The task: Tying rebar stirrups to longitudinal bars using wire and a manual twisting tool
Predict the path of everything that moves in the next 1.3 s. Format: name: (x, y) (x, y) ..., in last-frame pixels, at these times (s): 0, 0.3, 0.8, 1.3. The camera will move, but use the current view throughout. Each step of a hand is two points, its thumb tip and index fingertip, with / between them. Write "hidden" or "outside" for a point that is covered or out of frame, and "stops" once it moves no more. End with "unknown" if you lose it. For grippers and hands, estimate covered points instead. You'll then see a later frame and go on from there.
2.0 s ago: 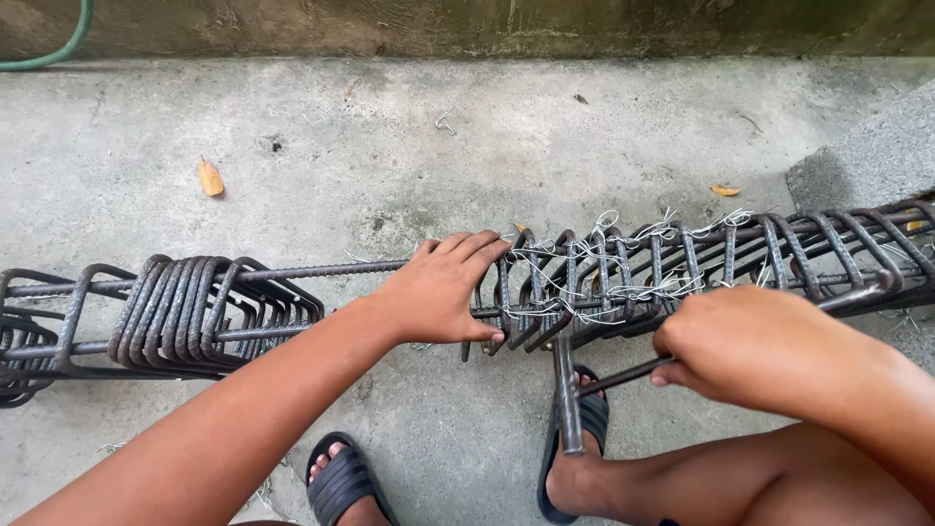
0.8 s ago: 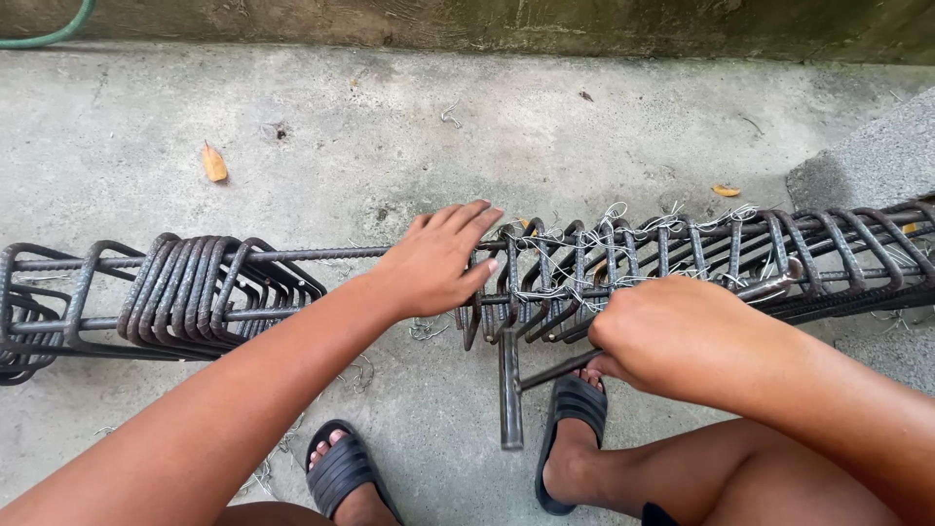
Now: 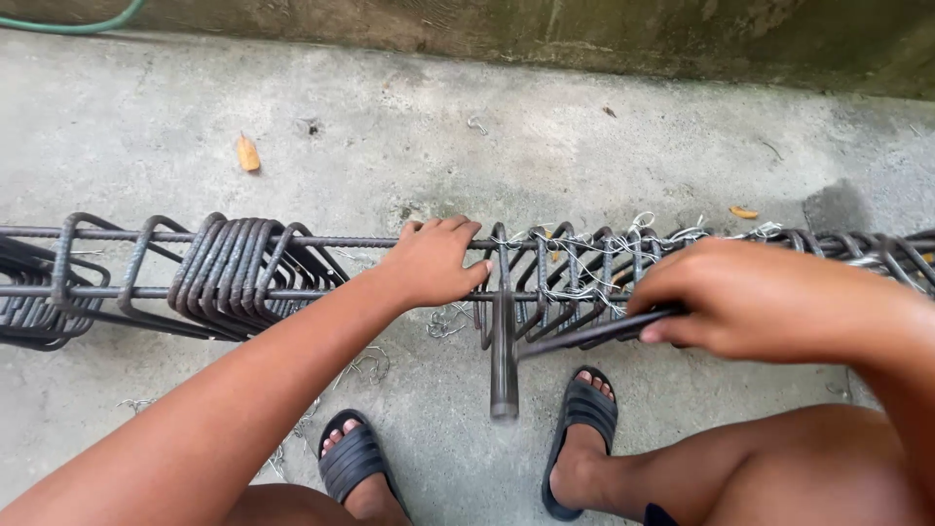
T-shaped steel twisting tool: (573, 338) (577, 180) (546, 180) (548, 166)
left hand: (485, 263)/(474, 230) (489, 253)/(474, 260) (506, 270)/(494, 280) (510, 278)/(489, 286)
right hand: (659, 333)/(657, 330) (642, 212)/(623, 194) (588, 202)/(574, 191) (594, 196)/(575, 176)

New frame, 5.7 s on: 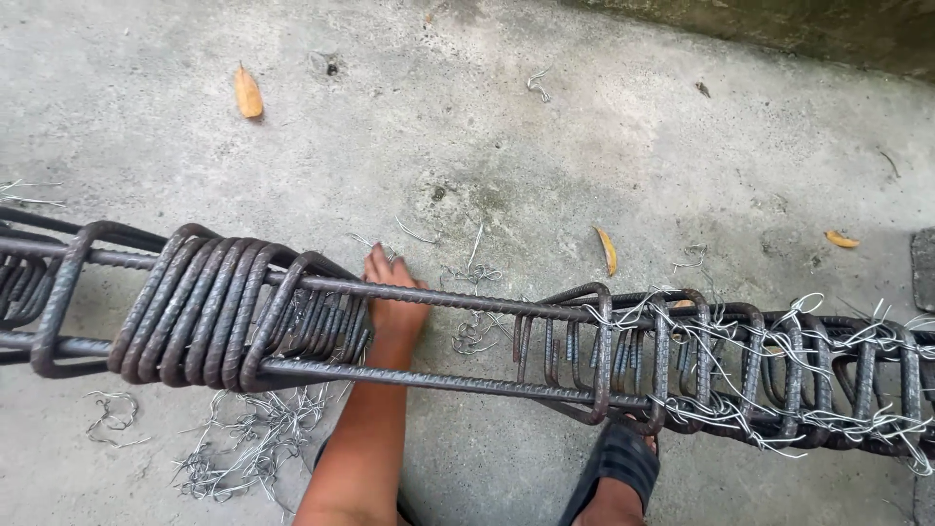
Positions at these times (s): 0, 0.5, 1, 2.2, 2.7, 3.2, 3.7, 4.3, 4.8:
bent piece of tie wire: hidden hidden (458, 435) outside outside outside outside outside outside
left hand: (421, 285)/(402, 266) (469, 369)/(453, 359) (455, 439)/(454, 430) (582, 523)/outside outside outside outside outside outside

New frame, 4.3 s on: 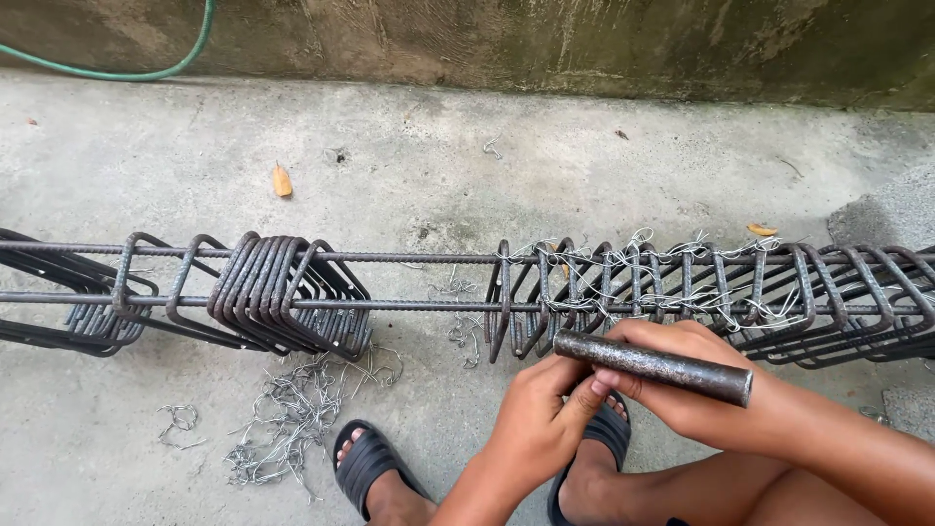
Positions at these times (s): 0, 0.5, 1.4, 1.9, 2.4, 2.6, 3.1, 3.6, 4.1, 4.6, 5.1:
T-shaped steel twisting tool: (653, 371) (663, 375) (672, 356) (664, 370) (654, 426) (653, 438) (638, 448) (610, 451) (603, 417) (612, 425) (610, 429)
bent piece of tie wire: (602, 376) (605, 369) (612, 357) (623, 373) hidden hidden hidden (553, 473) (562, 411) (563, 425) (567, 422)
left hand: (604, 381)/(602, 376) (611, 374)/(609, 390) (578, 380)/(588, 370) (579, 375)/(585, 361) (576, 391)/(592, 354) (574, 404)/(585, 372) (525, 466)/(536, 449) (551, 497)/(541, 450) (536, 424)/(515, 441) (528, 414)/(513, 420) (531, 425)/(531, 433)
right hand: (607, 385)/(607, 373) (614, 381)/(610, 366) (629, 365)/(603, 377) (622, 409)/(614, 407) (607, 430)/(594, 426) (610, 469)/(586, 440) (600, 492)/(598, 477) (584, 479)/(588, 478) (577, 447)/(553, 441) (577, 461)/(561, 461) (574, 464)/(552, 471)

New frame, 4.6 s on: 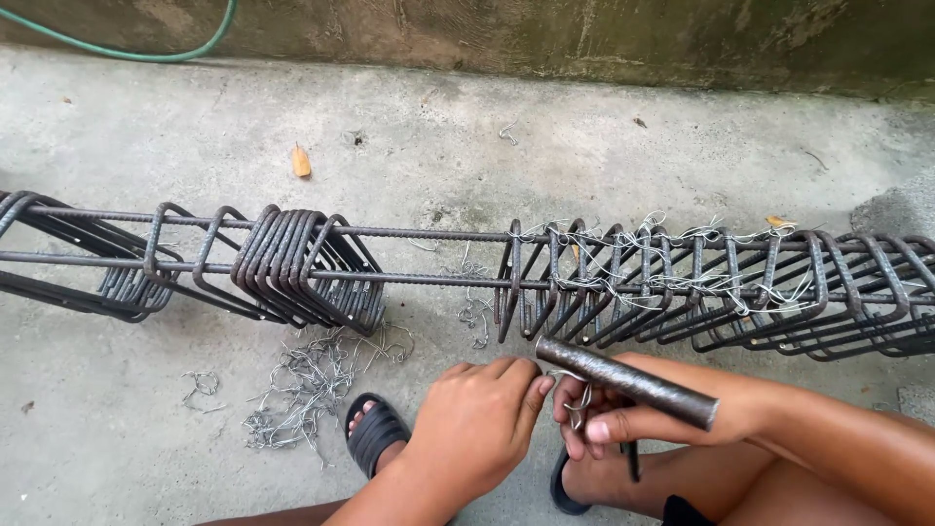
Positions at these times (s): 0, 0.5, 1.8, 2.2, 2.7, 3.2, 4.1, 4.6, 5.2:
T-shaped steel twisting tool: (625, 394) (623, 398) (674, 381) (616, 447) (709, 407) (647, 404) (489, 358) (496, 359) (502, 357)
bent piece of tie wire: (577, 394) (581, 391) (589, 420) (542, 410) (470, 377) (484, 386) stops
left hand: (543, 383)/(528, 389) (546, 394)/(545, 402) (529, 421)/(554, 387) (533, 408)/(553, 410) (470, 358)/(479, 369) (480, 383)/(489, 384) (476, 385)/(487, 395) stops
right hand: (590, 427)/(574, 427) (587, 429)/(565, 437) (634, 407)/(615, 418) (567, 468)/(578, 463) (656, 442)/(659, 433) (707, 408)/(704, 404) (510, 377)/(517, 386) (519, 390)/(528, 396) (522, 391)/(529, 394)

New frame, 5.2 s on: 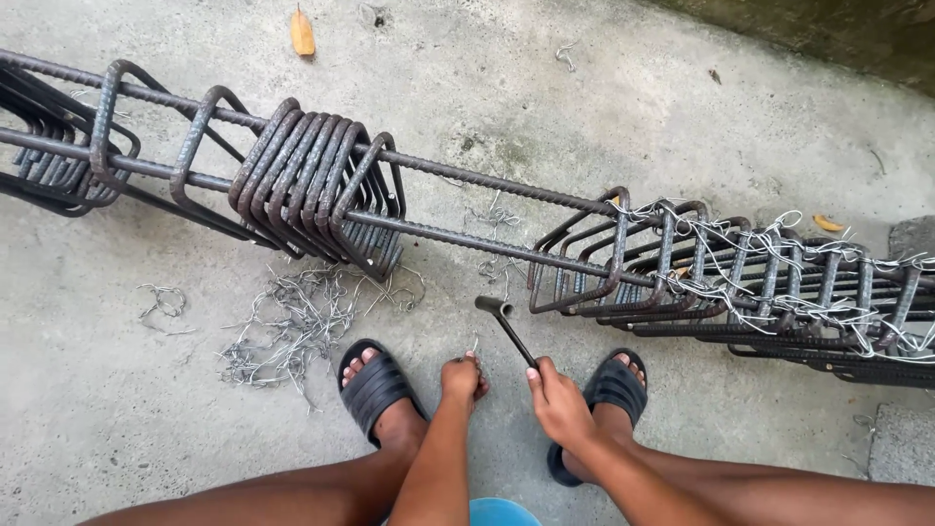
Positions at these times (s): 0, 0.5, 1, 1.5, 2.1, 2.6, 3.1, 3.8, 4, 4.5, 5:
T-shaped steel twisting tool: (513, 335) (518, 332) (511, 334) (525, 344) (516, 351) (498, 355) (501, 344) (496, 350) (504, 348) (500, 344) (493, 356)
bent piece of tie wire: (473, 349) (475, 353) (473, 351) (458, 350) (447, 355) (457, 347) (453, 345) (453, 338) stops
left hand: (468, 353)/(479, 365) (468, 359)/(471, 357) (470, 363)/(467, 362) (445, 340)/(456, 350) (453, 357)/(454, 361) (448, 346)/(446, 352) (443, 345)/(447, 356) (443, 344)/(441, 347) (444, 345)/(441, 347) (443, 341)/(441, 347) (446, 338)/(443, 339)
right hand: (532, 378)/(538, 380) (538, 366)/(540, 372) (535, 375)/(542, 380) (541, 372)/(548, 384) (536, 382)/(541, 394) (520, 380)/(528, 390) (517, 374)/(527, 379) (516, 378)/(528, 383) stops

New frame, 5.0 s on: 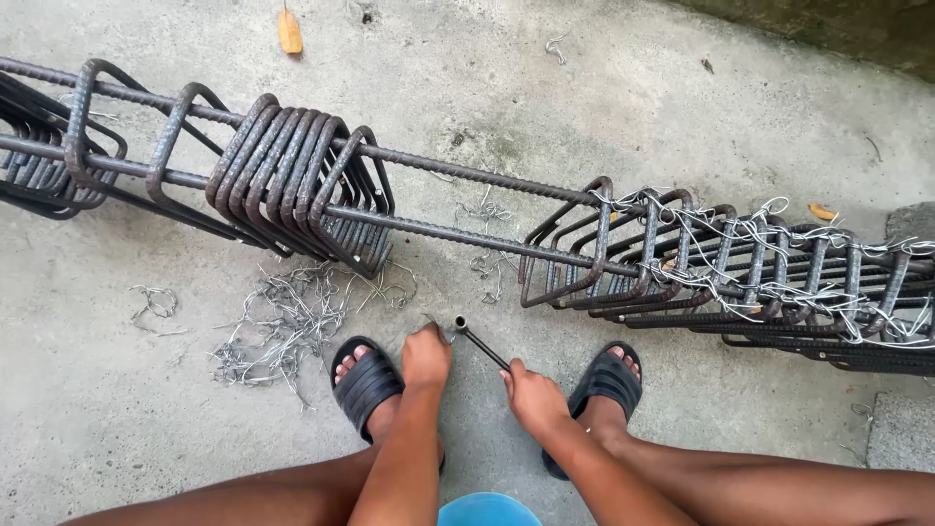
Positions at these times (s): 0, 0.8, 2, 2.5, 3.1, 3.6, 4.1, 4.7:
T-shaped steel twisting tool: (486, 349) (491, 331) (510, 367) stops
bent piece of tie wire: (444, 329) (449, 359) outside (590, 511) (542, 410) outside (592, 517) (536, 373)
left hand: (438, 332)/(436, 333) (454, 364)/(456, 342) outside unknown
right hand: (504, 373)/(518, 376) (485, 324)/(456, 348) outside unknown

